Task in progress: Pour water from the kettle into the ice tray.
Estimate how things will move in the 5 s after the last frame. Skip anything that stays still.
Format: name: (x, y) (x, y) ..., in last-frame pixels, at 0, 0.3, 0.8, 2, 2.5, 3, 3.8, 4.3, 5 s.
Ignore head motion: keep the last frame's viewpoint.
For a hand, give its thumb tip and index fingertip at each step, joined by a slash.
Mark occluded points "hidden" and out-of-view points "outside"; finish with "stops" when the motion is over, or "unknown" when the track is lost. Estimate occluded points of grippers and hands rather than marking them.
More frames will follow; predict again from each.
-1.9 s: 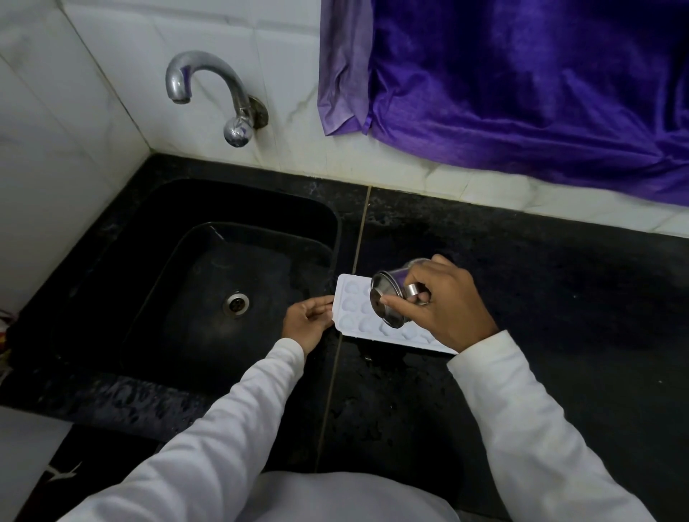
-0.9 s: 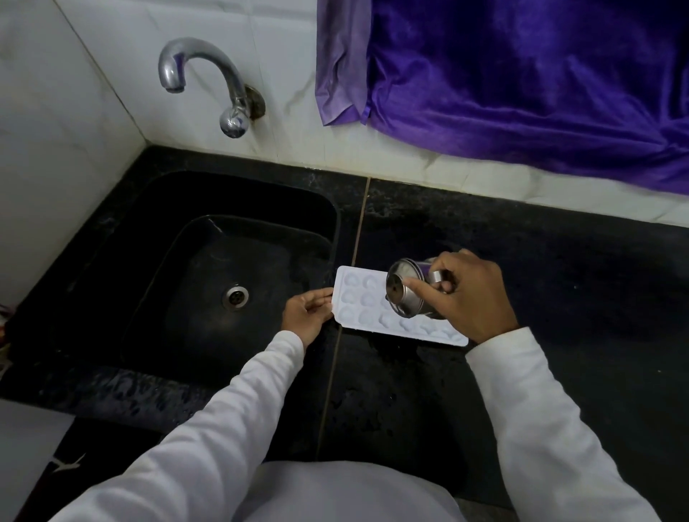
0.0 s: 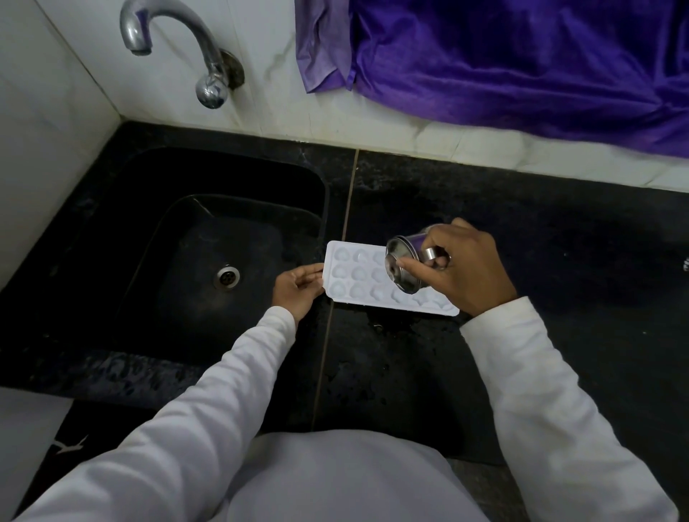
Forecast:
small steel kettle: (416, 258) (415, 256) (415, 254) (419, 254) (426, 255) (440, 258) (441, 259) (446, 261) (450, 261)
right hand: (402, 262)/(433, 262) (401, 259)/(432, 259) (403, 259)/(435, 259) (406, 262)/(436, 259) (414, 262)/(445, 261) (425, 270)/(460, 266) (429, 271)/(461, 269) (431, 277)/(460, 272) (436, 279)/(469, 274)

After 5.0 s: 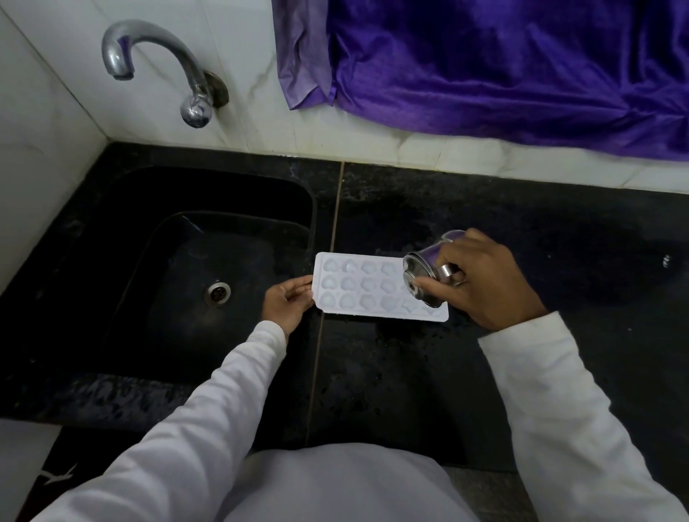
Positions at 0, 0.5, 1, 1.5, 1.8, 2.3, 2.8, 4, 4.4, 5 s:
small steel kettle: (434, 268) (449, 266) (450, 267) (450, 267) (450, 265) (448, 264) (460, 265) (464, 270) (463, 280) (461, 274)
right hand: (421, 286)/(452, 279) (435, 286)/(466, 278) (437, 289)/(467, 282) (438, 289)/(466, 280) (437, 287)/(467, 280) (435, 286)/(465, 277) (445, 295)/(474, 282) (454, 308)/(470, 295) (454, 321)/(467, 307) (450, 316)/(471, 305)

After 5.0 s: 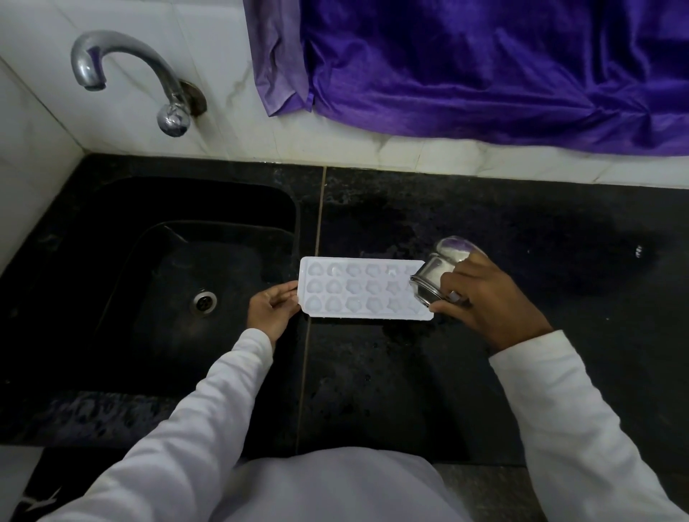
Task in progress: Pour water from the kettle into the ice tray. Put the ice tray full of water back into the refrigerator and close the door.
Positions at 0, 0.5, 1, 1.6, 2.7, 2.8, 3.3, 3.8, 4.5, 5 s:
white ice tray: (365, 288) (365, 288) (365, 288) (365, 288) (365, 288) (365, 288) (366, 289) (356, 288) (254, 322) (147, 455)
small steel kettle: (442, 272) (448, 274) (442, 278) (403, 215) (330, 205) stops
left hand: (300, 302)/(300, 286) (299, 302)/(301, 287) (299, 302)/(299, 289) (310, 219)/(319, 211) (299, 201)/(302, 196) (291, 203)/(288, 196) (296, 279)/(295, 268) (288, 287)/(289, 274) (169, 358)/(164, 347) outside
right hand: (433, 313)/(453, 301) (437, 312)/(458, 301) (434, 313)/(455, 301) (433, 188)/(436, 204) (350, 192)/(350, 197) (364, 191)/(364, 192) (437, 282)/(435, 282) (423, 278)/(416, 281) (320, 280)/(315, 281) (213, 364)/(208, 367)

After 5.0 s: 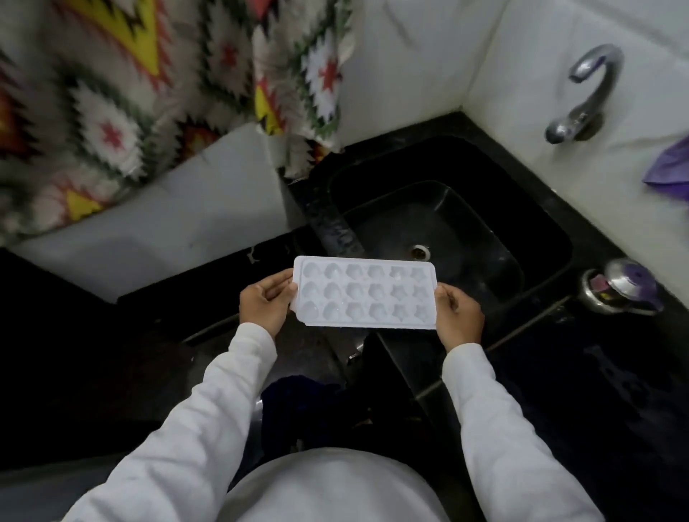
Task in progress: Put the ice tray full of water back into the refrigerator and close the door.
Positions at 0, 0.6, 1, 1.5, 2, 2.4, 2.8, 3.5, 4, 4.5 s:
white ice tray: (365, 293) (246, 354) (208, 419) outside outside outside outside hidden hidden hidden
left hand: (294, 289)/(294, 274) (154, 407)/(149, 388) (115, 518)/(96, 502) outside outside unknown
right hand: (439, 291)/(431, 289) (314, 311)/(308, 309) (266, 350)/(259, 349) (154, 475)/(143, 474) outside outside outside unknown

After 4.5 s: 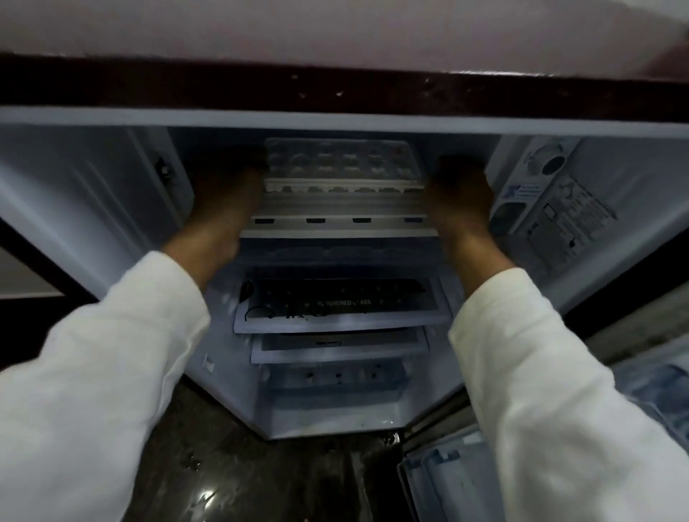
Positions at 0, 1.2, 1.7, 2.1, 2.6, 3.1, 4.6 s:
maroon refrigerator door: (452, 479) (452, 479) outside outside outside outside (439, 296)

